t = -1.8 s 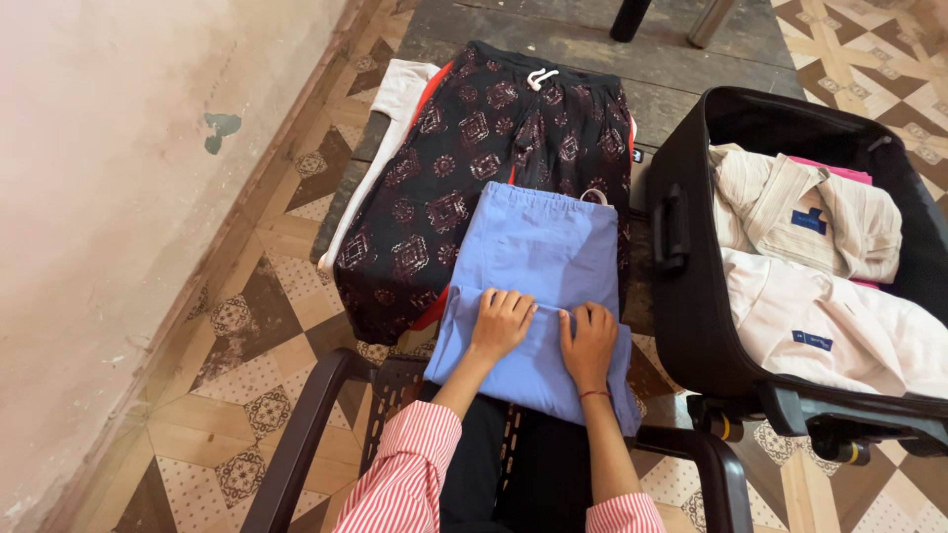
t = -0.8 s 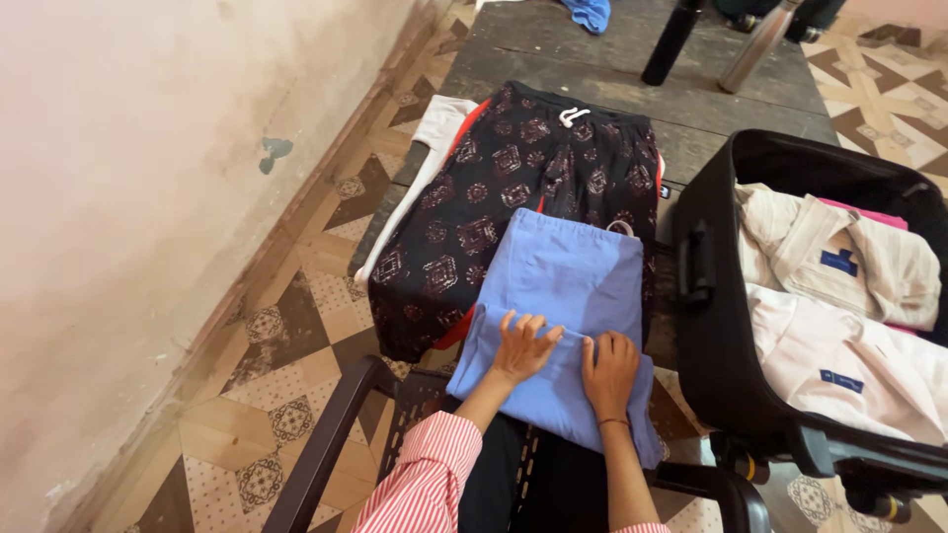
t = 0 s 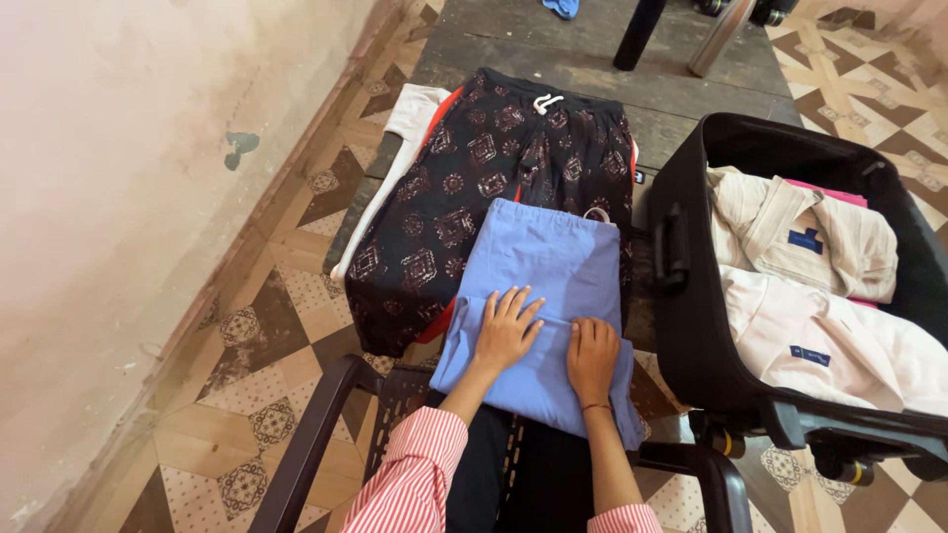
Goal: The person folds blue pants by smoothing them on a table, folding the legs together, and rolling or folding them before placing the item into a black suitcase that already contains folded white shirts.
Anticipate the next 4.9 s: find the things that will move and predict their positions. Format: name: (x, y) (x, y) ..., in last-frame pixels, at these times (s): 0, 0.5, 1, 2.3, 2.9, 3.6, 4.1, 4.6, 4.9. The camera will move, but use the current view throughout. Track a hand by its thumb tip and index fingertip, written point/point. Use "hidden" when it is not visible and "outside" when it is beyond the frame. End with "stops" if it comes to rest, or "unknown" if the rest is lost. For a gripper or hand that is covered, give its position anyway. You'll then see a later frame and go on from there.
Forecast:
blue drawstring pants: (541, 314) (540, 310) (543, 312) (543, 312) (540, 317) (543, 319) (534, 357) stops
left hand: (541, 324)/(542, 299) (541, 323)/(543, 295) (536, 318)/(526, 294) (516, 303)/(510, 286) (477, 283)/(451, 259) (451, 374)/(438, 375) (436, 378)/(426, 366) (493, 336)/(482, 328) (484, 334)/(476, 328)
right hand: (575, 327)/(576, 324) (574, 326)/(590, 306) (576, 325)/(598, 303) (575, 326)/(576, 310) (620, 293)/(660, 263) (597, 418)/(627, 403) (617, 415)/(638, 403) (609, 374)/(616, 369) (607, 372)/(617, 370)

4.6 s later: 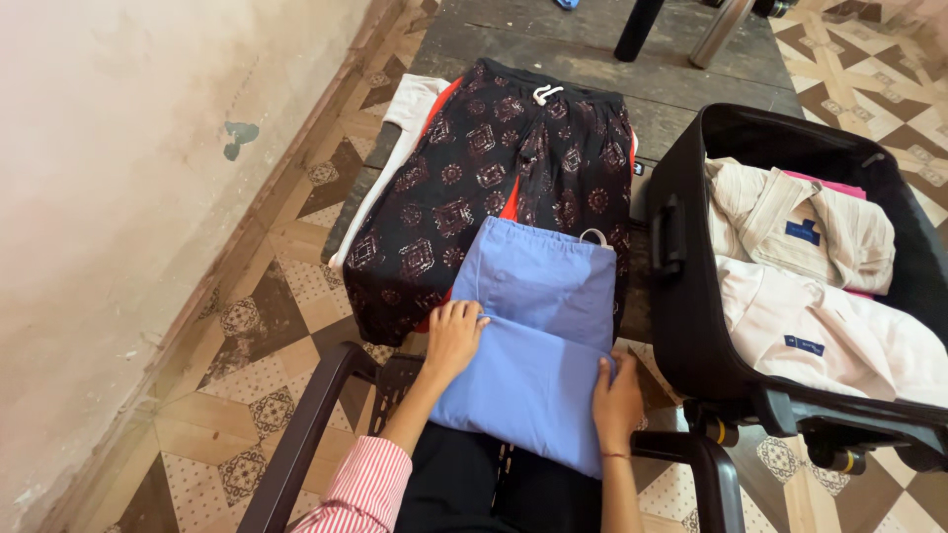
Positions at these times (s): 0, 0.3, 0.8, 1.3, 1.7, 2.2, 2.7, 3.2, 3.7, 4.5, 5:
left hand: (489, 323)/(479, 316) (480, 322)/(472, 315) (467, 316)/(450, 315) (455, 315)/(450, 319) (448, 316)/(445, 314) (447, 315)/(445, 314) (466, 312)/(450, 319) (455, 313)/(452, 318) stops
right hand: (604, 360)/(611, 356) (601, 359)/(612, 358) (603, 355)/(608, 362) (601, 356)/(606, 369) (602, 355)/(608, 366) (600, 353)/(604, 368) (601, 350)/(606, 364) (602, 354)/(606, 369) (603, 354)/(606, 366) (603, 354)/(603, 369) (603, 355)/(602, 373)

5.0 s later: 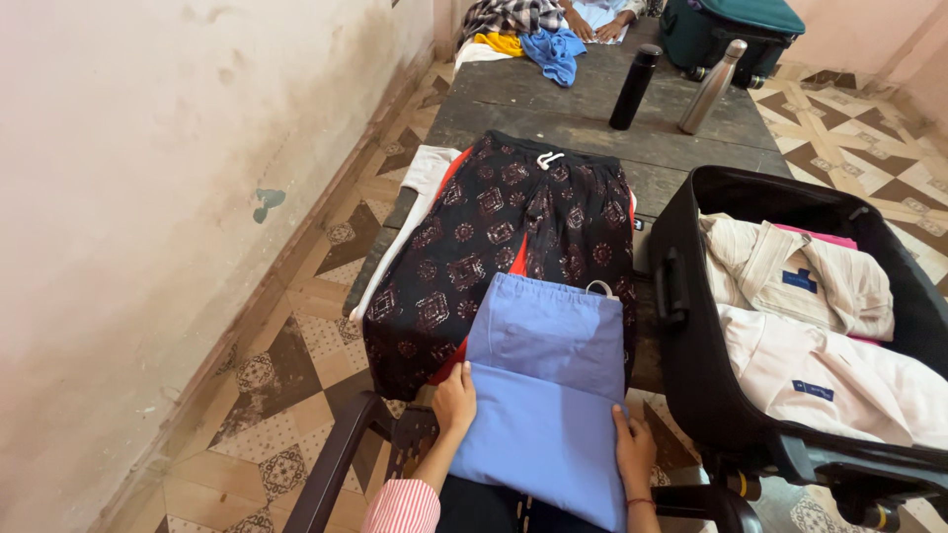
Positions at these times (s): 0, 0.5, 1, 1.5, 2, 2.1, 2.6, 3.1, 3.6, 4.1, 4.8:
blue drawstring pants: (544, 394) (542, 393) (543, 393) (545, 388) (538, 406) (539, 422) (537, 448) (565, 401) (549, 382) (548, 390) (557, 320)
left hand: (468, 365)/(464, 369) (466, 363)/(462, 367) (466, 363)/(462, 366) (448, 432)/(436, 433) (503, 500)/(525, 459) (499, 515)/(521, 482) (438, 513)/(448, 505) (487, 370)/(489, 364) (500, 327)/(472, 332) (497, 359)/(486, 316) (454, 343)/(452, 327)
right hand: (614, 403)/(615, 423) (613, 402)/(614, 418) (614, 403)/(616, 423) (527, 516)/(549, 450) (574, 508)/(557, 479) (578, 526)/(562, 495) outside (672, 426)/(684, 410) (566, 353)/(587, 324) (582, 388)/(580, 352) (568, 400)/(571, 381)

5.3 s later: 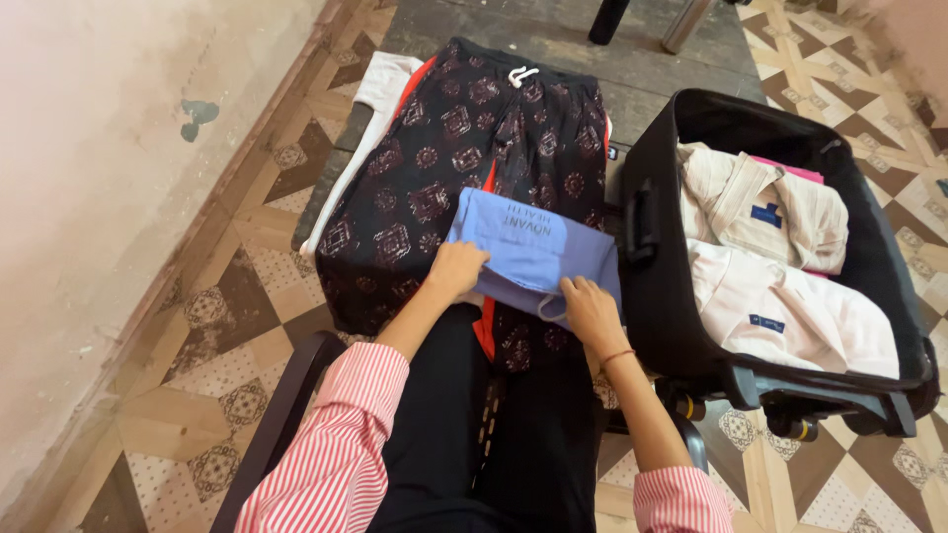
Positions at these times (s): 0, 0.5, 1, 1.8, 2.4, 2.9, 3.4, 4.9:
blue drawstring pants: (533, 258) (529, 263) (529, 264) (526, 264) (524, 264) (527, 268) (524, 282) (519, 302)
left hand: (476, 267)/(485, 259) (538, 236)/(537, 205) (529, 241)/(525, 209) (526, 240)/(520, 209) (500, 227)/(469, 198) (490, 227)/(455, 235) (500, 247)/(468, 246) (470, 294)/(446, 279)
right hand: (569, 297)/(565, 286) (541, 243)/(553, 217) (530, 252)/(550, 226) (534, 250)/(549, 226) (570, 259)/(609, 256) (572, 286)/(609, 277) (577, 323)/(591, 302) (573, 328)/(591, 321)

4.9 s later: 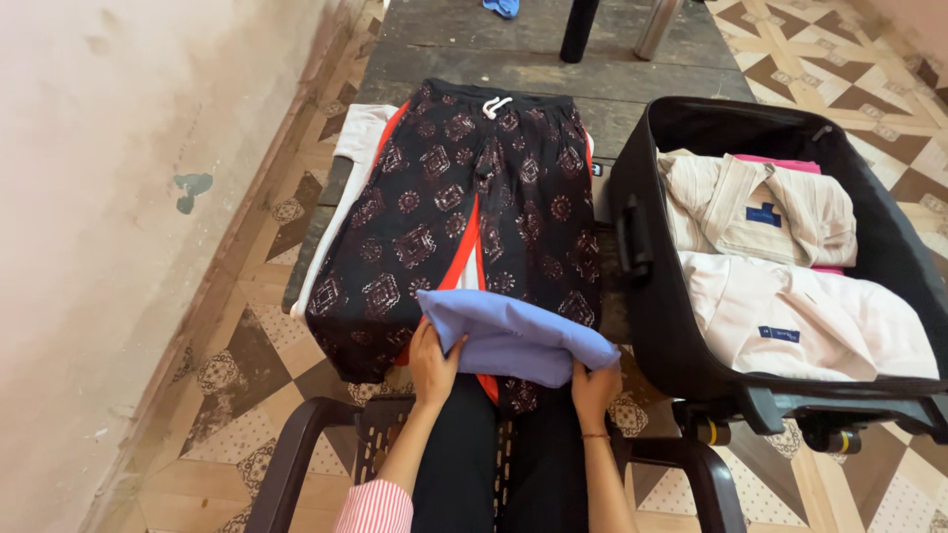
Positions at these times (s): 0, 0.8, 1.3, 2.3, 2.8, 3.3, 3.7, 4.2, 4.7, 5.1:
blue drawstring pants: (515, 336) (512, 365) (731, 277) (827, 297) (792, 306) (787, 310) (780, 315) (785, 314) stops
left hand: (463, 335)/(438, 323) (439, 364)/(432, 363) (597, 283)/(568, 276) (818, 327)/(807, 257) (812, 366)/(817, 286) (772, 384)/(776, 287) (767, 391)/(767, 297) (788, 370)/(767, 297) (787, 373)/(767, 297) (787, 372)/(776, 294)
right hand: (576, 355)/(593, 345) (597, 373)/(602, 356) (849, 286)/(913, 268) (877, 283)/(925, 251) (803, 317)/(849, 277) (815, 308)/(853, 279) (851, 296)/(878, 298) (860, 294)/(905, 306) (850, 293)/(882, 272) (853, 296)/(897, 260)

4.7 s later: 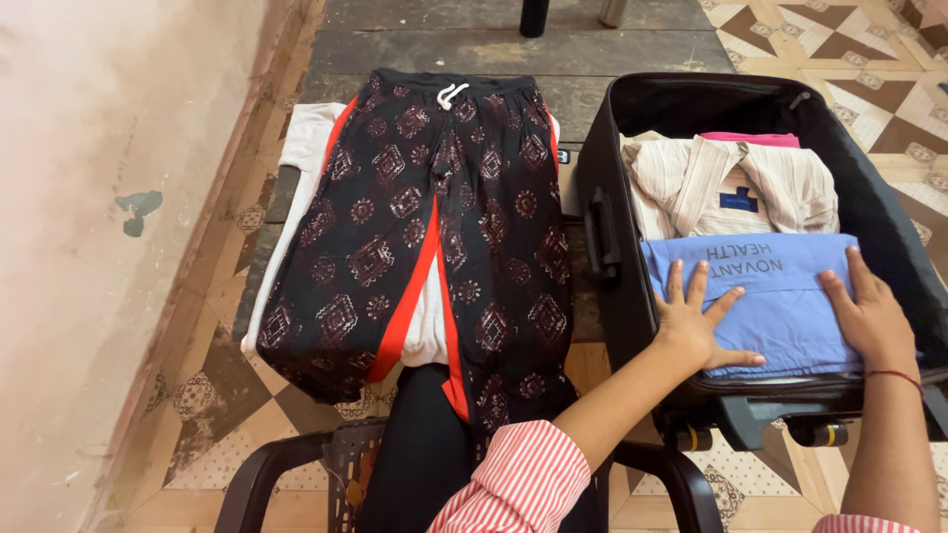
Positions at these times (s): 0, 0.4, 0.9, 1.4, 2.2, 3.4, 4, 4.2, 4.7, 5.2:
black patterned pants: (431, 191) (431, 191) (431, 191) (431, 191) (430, 200) (429, 209) stops
left hand: (760, 367)/(737, 287) (759, 369)/(745, 286) (751, 368)/(754, 308) (725, 367)/(723, 338) (344, 339)/(320, 297) (315, 359)/(302, 356) (336, 378)/(320, 368) (329, 379)/(309, 367) (289, 435)/(283, 425) (266, 453)/(256, 454)
right hand: (823, 276)/(854, 251) (825, 281)/(869, 240) (772, 307)/(792, 262) (764, 298)/(800, 273) (726, 389)/(734, 371) (543, 408)/(557, 400) (531, 446)/(540, 420) (557, 457)/(562, 422) (539, 487)/(571, 468) (583, 506)/(586, 510)

